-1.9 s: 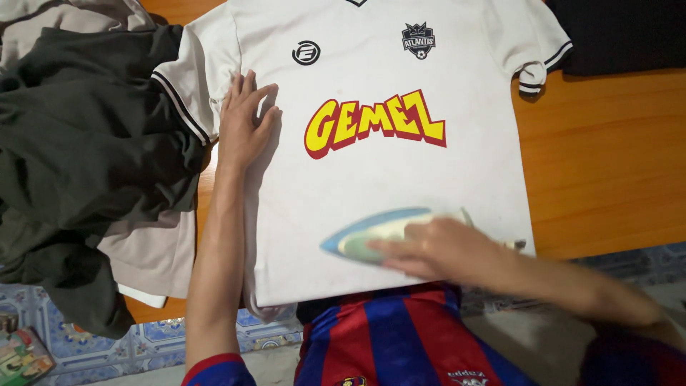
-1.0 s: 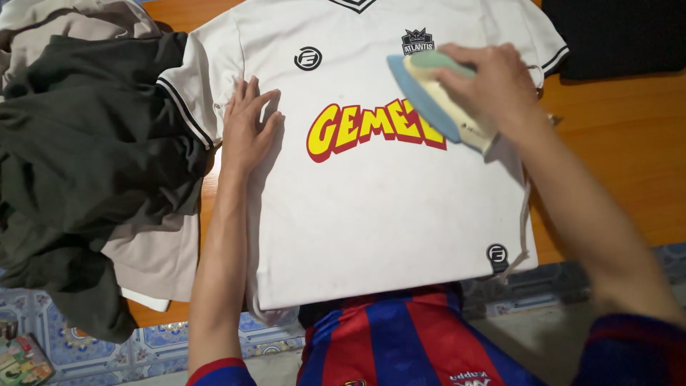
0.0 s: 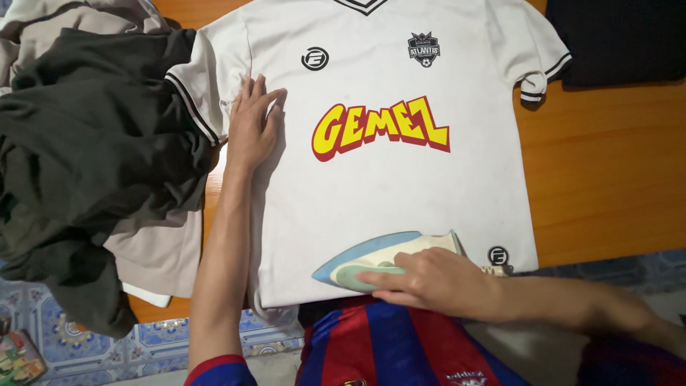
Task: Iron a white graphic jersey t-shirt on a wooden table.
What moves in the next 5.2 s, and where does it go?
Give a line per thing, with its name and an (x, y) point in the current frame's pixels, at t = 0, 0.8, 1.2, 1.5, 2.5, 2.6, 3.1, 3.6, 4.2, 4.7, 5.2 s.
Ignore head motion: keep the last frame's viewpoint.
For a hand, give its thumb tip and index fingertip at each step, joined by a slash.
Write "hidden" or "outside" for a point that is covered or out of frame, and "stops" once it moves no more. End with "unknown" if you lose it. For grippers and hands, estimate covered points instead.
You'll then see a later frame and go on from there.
blue and cream clothes iron: (390, 264) (423, 89) (458, 68) (384, 95) (450, 50) (426, 60) (411, 62) (496, 49) (452, 97) (426, 162) (414, 256)
left hand: (278, 109)/(285, 90) (278, 110)/(273, 83) (280, 111)/(276, 85) (285, 119)/(295, 87) (294, 113)/(285, 81) (295, 116)/(285, 83) (279, 111)/(272, 84) (286, 112)/(281, 85) (289, 107)/(280, 75) (283, 84)/(275, 54) (282, 82)/(274, 55)
right hand: (379, 295)/(356, 276) (412, 64)/(416, 38) (453, 30)/(460, 6) (366, 69)/(366, 46) (450, 9)/outside (424, 18)/outside (405, 23)/outside (499, 5)/outside (445, 72)/(450, 47) (423, 156)/(415, 130) (410, 289)/(387, 265)

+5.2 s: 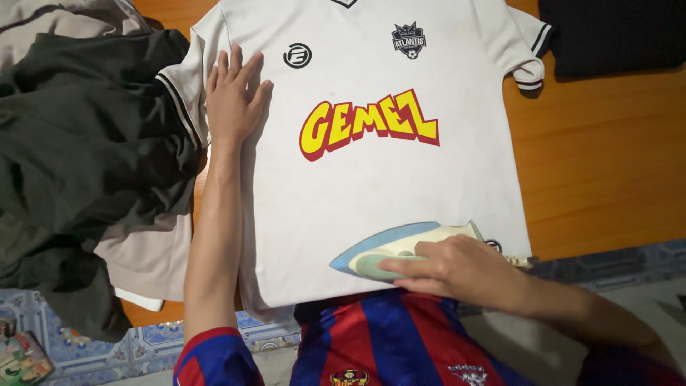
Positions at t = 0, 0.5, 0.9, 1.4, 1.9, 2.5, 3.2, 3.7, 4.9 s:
blue and cream clothes iron: (405, 253) (408, 159) (412, 98) (376, 73) (356, 67) (343, 213) (346, 130) (338, 255) (318, 249)
left hand: (270, 80)/(260, 53) (268, 81)/(263, 54) (260, 80)/(247, 53) (245, 73)/(245, 54) (249, 82)/(248, 55) (244, 79)/(238, 55) (247, 82)/(239, 57) stops
right hand: (402, 286)/(378, 263) (402, 153)/(399, 125) (401, 80)/(395, 55) (360, 40)/(360, 25) (340, 45)/(332, 27) (330, 240)/(311, 223) (333, 120)/(322, 106) (328, 292)/(301, 279) (297, 284)/(278, 268)

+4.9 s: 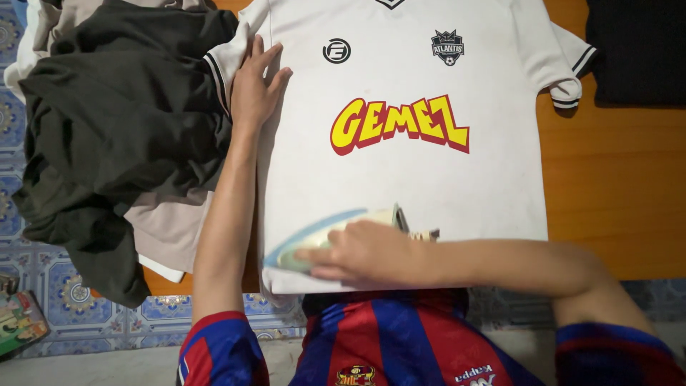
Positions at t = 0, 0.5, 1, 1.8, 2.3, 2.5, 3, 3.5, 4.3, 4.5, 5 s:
blue and cream clothes iron: (337, 242) (345, 207) (377, 99) (350, 44) (346, 38) (379, 40) (455, 42) (517, 48) (442, 174) (432, 214) (466, 133)
right hand: (313, 274)/(295, 256) (326, 222)/(314, 201) (365, 75)/(357, 66) (338, 2)/outside (332, 0)/outside (370, 2)/(374, 0) (451, 1)/outside outside (439, 174)/(434, 142) (430, 229)/(417, 203) (462, 114)/(465, 94)

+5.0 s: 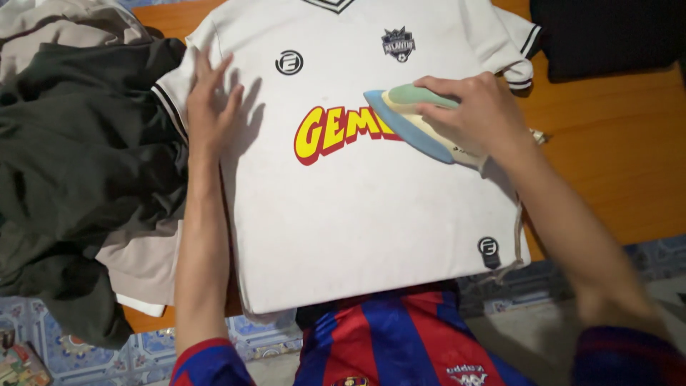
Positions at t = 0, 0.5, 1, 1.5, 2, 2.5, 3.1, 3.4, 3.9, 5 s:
blue and cream clothes iron: (427, 124) (424, 174) (426, 225) (427, 142) (422, 209) (416, 211) (415, 170) (411, 227) (449, 216) (441, 241)
left hand: (244, 83)/(232, 52) (274, 103)/(267, 73) (273, 102)/(268, 74) (273, 102)/(270, 79) stops
right hand: (419, 107)/(419, 87) (420, 170)/(413, 145) (428, 245)/(412, 216) (420, 127)/(420, 103) (422, 222)/(412, 194) (415, 221)/(402, 195) (406, 167)/(403, 140) (410, 250)/(396, 225) (456, 222)/(448, 193) (449, 268)/(431, 245)

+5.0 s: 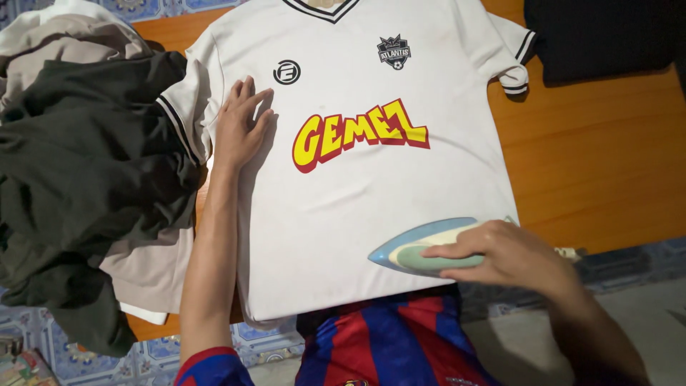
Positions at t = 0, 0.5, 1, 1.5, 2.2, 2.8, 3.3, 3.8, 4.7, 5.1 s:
blue and cream clothes iron: (437, 249) (469, 207) (444, 213) (454, 265) (449, 102) (446, 176) (451, 256) (439, 204) (418, 271) (398, 216)
left hand: (271, 112)/(271, 90) (272, 111)/(272, 90) (270, 112)/(270, 92) (270, 111)/(270, 90) (272, 113)/(273, 92) (273, 112)/(274, 91) (268, 110)/(269, 89) (333, 158)/(334, 110) (298, 121)/(304, 97) (261, 108)/(242, 75)
right hand: (446, 276)/(427, 253) (478, 218)/(470, 188) (453, 227)/(439, 198) (463, 288)/(439, 260) (441, 93)/(433, 67) (454, 182)/(434, 160) (464, 292)/(437, 270) (449, 217)/(432, 187) (422, 309)/(397, 287) (403, 234)/(383, 202)

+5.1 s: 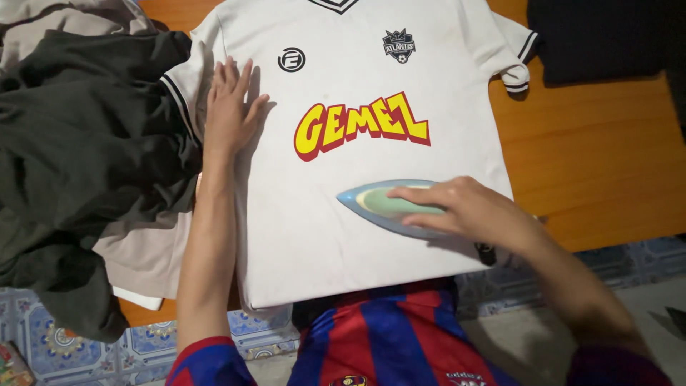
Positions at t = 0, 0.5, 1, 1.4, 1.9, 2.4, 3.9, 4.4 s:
blue and cream clothes iron: (403, 208) (387, 250) (400, 231) (445, 141) (440, 184) (422, 200) (397, 81) (419, 65)
left hand: (268, 94)/(250, 58) (271, 102)/(259, 71) (271, 100)/(261, 69) (273, 101)/(261, 70) (274, 102)/(261, 70) (275, 100)/(258, 68) (278, 104)/(271, 74) (276, 104)/(270, 74)
right hand: (407, 225)/(388, 193) (383, 283)/(358, 259) (400, 252)/(377, 228) (443, 137)/(437, 102) (445, 189)/(434, 155) (428, 206)/(412, 179) (391, 51)/(387, 26) (422, 32)/(422, 2)

